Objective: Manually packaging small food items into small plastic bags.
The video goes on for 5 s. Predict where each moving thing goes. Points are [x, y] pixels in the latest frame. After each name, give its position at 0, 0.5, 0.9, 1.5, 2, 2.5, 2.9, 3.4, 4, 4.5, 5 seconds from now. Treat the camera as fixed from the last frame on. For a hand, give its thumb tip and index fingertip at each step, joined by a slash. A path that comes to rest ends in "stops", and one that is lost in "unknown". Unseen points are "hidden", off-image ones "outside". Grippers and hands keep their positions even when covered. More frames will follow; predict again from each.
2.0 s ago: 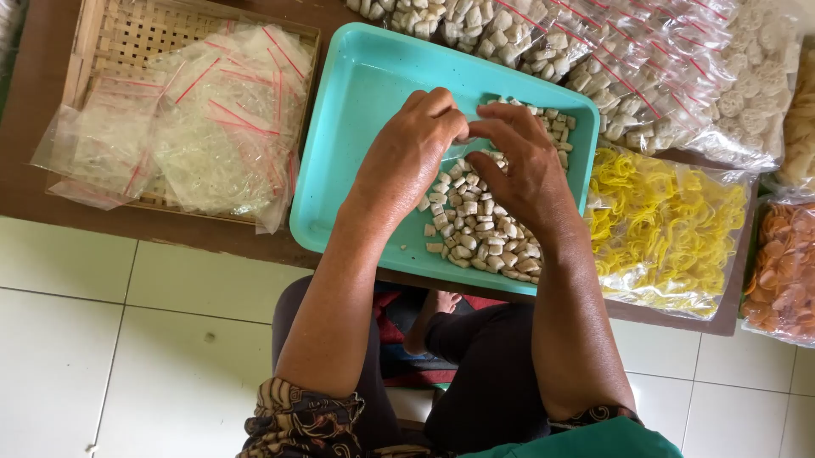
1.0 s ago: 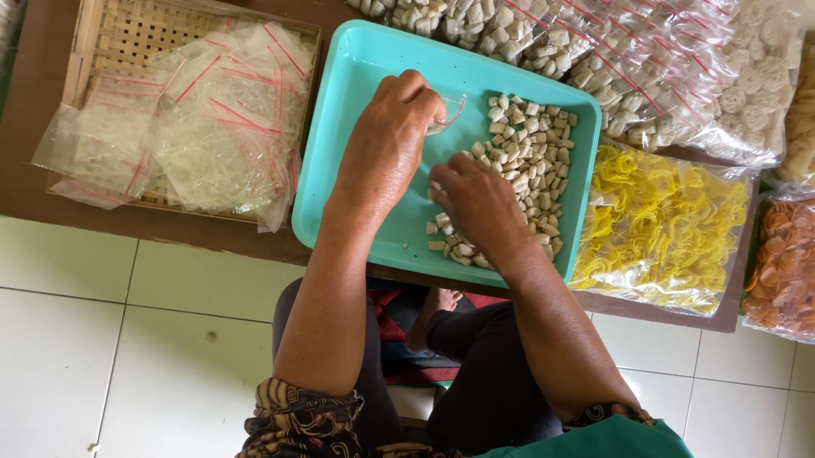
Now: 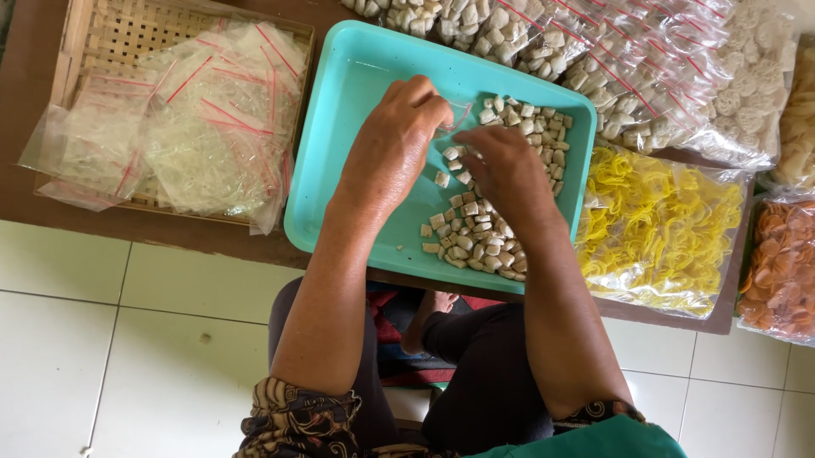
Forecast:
small clear zip bag with red seal: [455, 118] [447, 119] [448, 120] [450, 121] [457, 128] [443, 124] [442, 122] [442, 126] [451, 136] [433, 117] [448, 134]
left hand: [428, 124]/[440, 129] [426, 124]/[429, 132] [420, 126]/[431, 133] [408, 133]/[433, 134] [430, 135]/[439, 143] [405, 131]/[426, 134] [392, 137]/[427, 133] [396, 137]/[427, 134] [440, 138]/[437, 145] [407, 124]/[421, 127] [428, 135]/[440, 138]
right hand: [459, 156]/[454, 139] [467, 171]/[451, 151] [463, 165]/[459, 161] [448, 174]/[443, 167] [491, 105]/[482, 98] [472, 159]/[465, 144] [447, 190]/[442, 171] [441, 192]/[437, 179] [464, 122]/[462, 104] [427, 192]/[416, 169] [466, 121]/[457, 104]

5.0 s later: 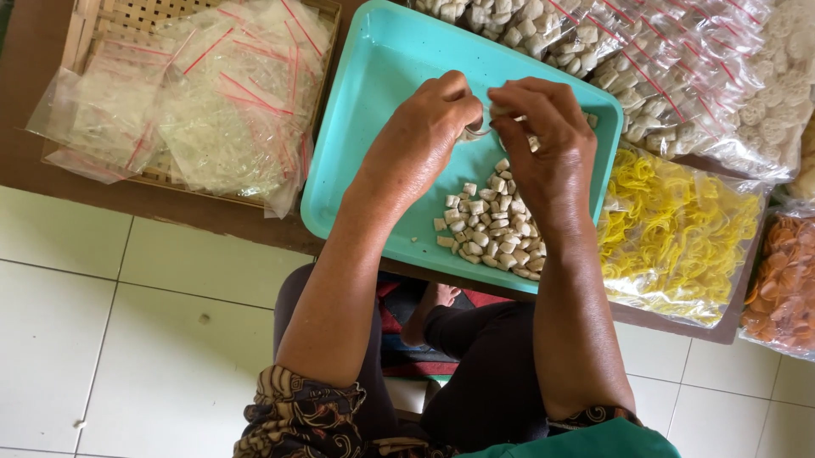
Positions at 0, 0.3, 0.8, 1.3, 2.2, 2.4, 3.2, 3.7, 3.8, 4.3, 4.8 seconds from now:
left hand: [454, 126]/[467, 130] [450, 125]/[465, 137] [436, 119]/[462, 128] [422, 125]/[457, 125] [427, 128]/[461, 132] [426, 127]/[459, 132] [453, 128]/[474, 135] [453, 124]/[468, 133] [446, 122]/[465, 132] [450, 126]/[463, 139] [458, 127]/[472, 134]
right hand: [498, 115]/[491, 95] [510, 118]/[493, 90] [459, 193]/[461, 180] [459, 173]/[466, 167] [480, 180]/[483, 179] [475, 176]/[476, 171] [532, 116]/[531, 113] [495, 167]/[491, 150] [485, 174]/[481, 152] [528, 114]/[532, 113] [525, 137]/[519, 119]

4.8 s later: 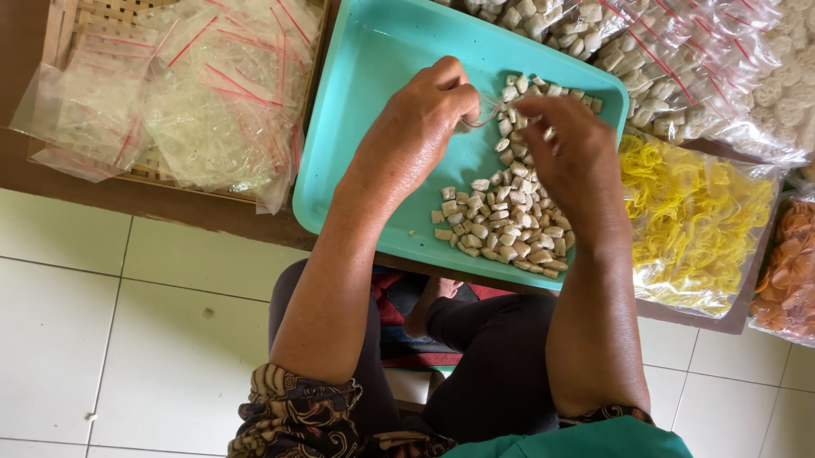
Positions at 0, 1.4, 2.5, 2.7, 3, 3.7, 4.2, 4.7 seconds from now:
small clear zip bag with red seal: [479, 113] [477, 114] [448, 119] [423, 120] [412, 119] [414, 119] [457, 142] [478, 134]
left hand: [454, 117]/[468, 124] [443, 117]/[456, 130] [416, 128]/[443, 124] [392, 99]/[410, 103] [384, 142]/[386, 99] [379, 132]/[392, 107] [483, 134]/[471, 92] [493, 142]/[490, 83]
right hand: [525, 125]/[518, 107] [511, 92]/[514, 92] [456, 192]/[435, 149] [455, 185]/[438, 160] [422, 170]/[431, 127] [426, 155]/[415, 133] [495, 115]/[494, 118] [510, 116]/[514, 97]

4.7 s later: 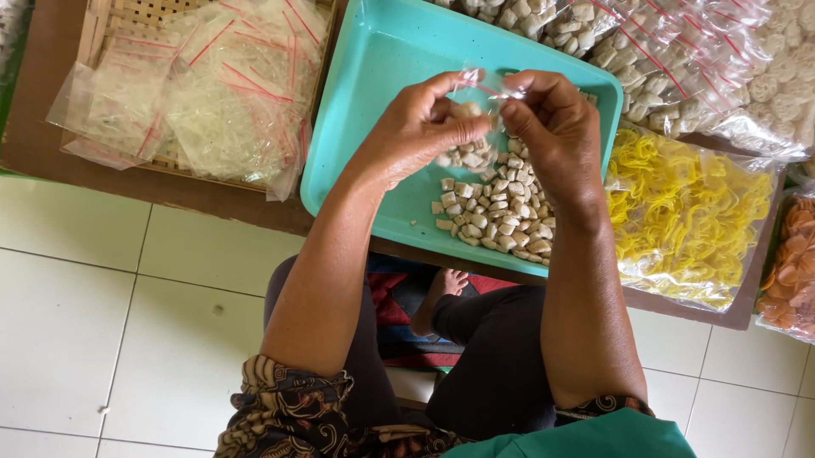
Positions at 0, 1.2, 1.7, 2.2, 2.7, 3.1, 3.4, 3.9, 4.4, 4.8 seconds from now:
small clear zip bag with red seal: [474, 125] [502, 79] outside outside outside outside stops
small beige square cracker piece: hidden [355, 191] [355, 191] [355, 191] [355, 191] [382, 222] hidden hidden hidden hidden
left hand: [486, 129]/[484, 76] [484, 114]/[458, 63] [452, 103]/[447, 47] [519, 148]/[522, 136] [507, 144]/[511, 136] [546, 125]/[547, 101] [445, 134]/[462, 113] [268, 118]/[219, 83] [270, 114]/[229, 82] [269, 117]/[230, 84]
right hand: [503, 105]/[505, 87] [535, 43]/[547, 45] outside outside outside [399, 218]/[385, 212] [455, 208]/[443, 208] [464, 203]/[450, 201] [472, 203]/[456, 197] [473, 205]/[459, 199]

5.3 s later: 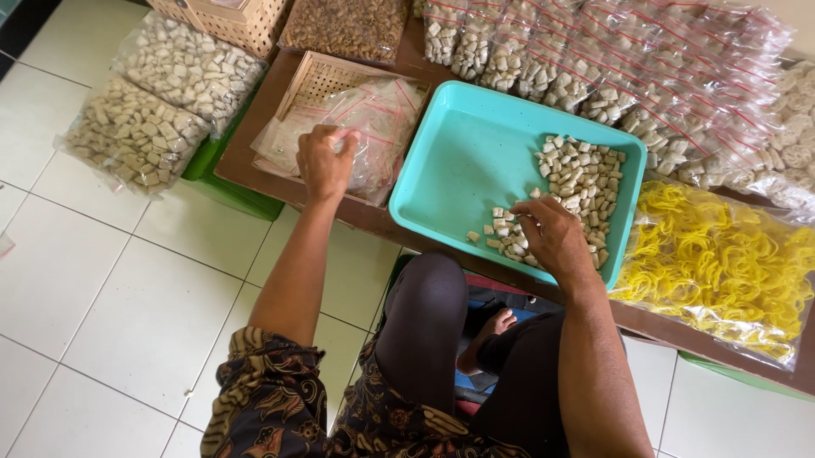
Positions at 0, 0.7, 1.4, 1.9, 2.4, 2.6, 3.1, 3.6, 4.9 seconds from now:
small clear zip bag with red seal: [352, 146] [495, 189] [524, 196] [517, 203] [530, 208] [538, 203] [488, 153] [519, 150] [557, 167]
left hand: [355, 136]/[342, 137] [504, 194]/[490, 186] [521, 199]/[519, 196] [499, 206]/[498, 203] [521, 211]/[530, 200] [518, 215]/[517, 215] [469, 146]/[476, 150] [494, 161]/[505, 159] [525, 176]/[541, 177]
right hand: [520, 216]/[511, 209] [538, 196]/[536, 178] [536, 216]/[543, 212] [551, 214]/[541, 195] [545, 210]/[537, 204] [547, 206]/[539, 205] [481, 232]/[475, 221] [553, 236]/[549, 228] [569, 154]/[555, 133]

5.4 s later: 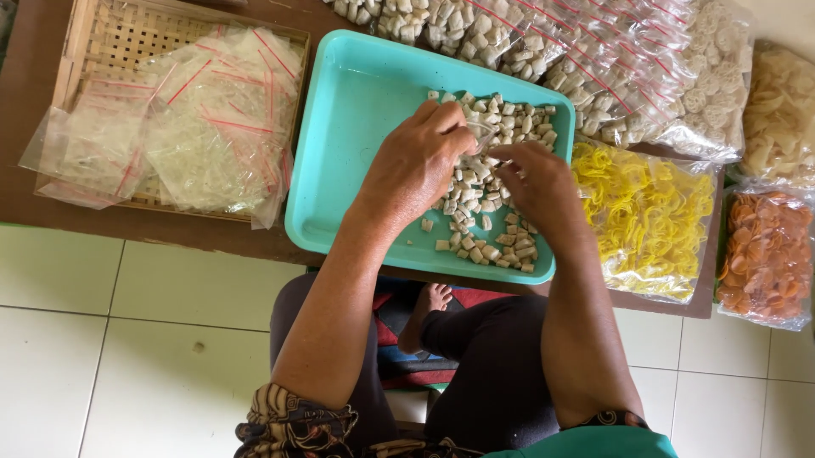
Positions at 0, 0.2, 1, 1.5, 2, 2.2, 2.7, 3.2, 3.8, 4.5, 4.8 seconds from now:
small clear zip bag with red seal: [478, 140] [476, 138] [486, 144] [487, 145] [487, 152] [477, 149] [458, 119] [482, 137] [454, 116] [463, 126] [467, 125]
left hand: [451, 149]/[463, 156] [451, 150]/[463, 155] [459, 154]/[471, 161] [460, 154]/[471, 163] [454, 154]/[471, 164] [452, 153]/[472, 161] [434, 136]/[447, 136] [450, 155]/[466, 152] [426, 133]/[444, 131] [432, 146]/[448, 147] [442, 148]/[459, 148]
right hand: [500, 167]/[490, 151] [478, 176]/[475, 162] [499, 203]/[495, 184] [496, 196]/[495, 182] [501, 148]/[494, 127] [489, 145]/[482, 138] [454, 197]/[445, 189] [511, 143]/[514, 134] [442, 182]/[443, 163] [492, 147]/[486, 144] [479, 133]/[473, 118]

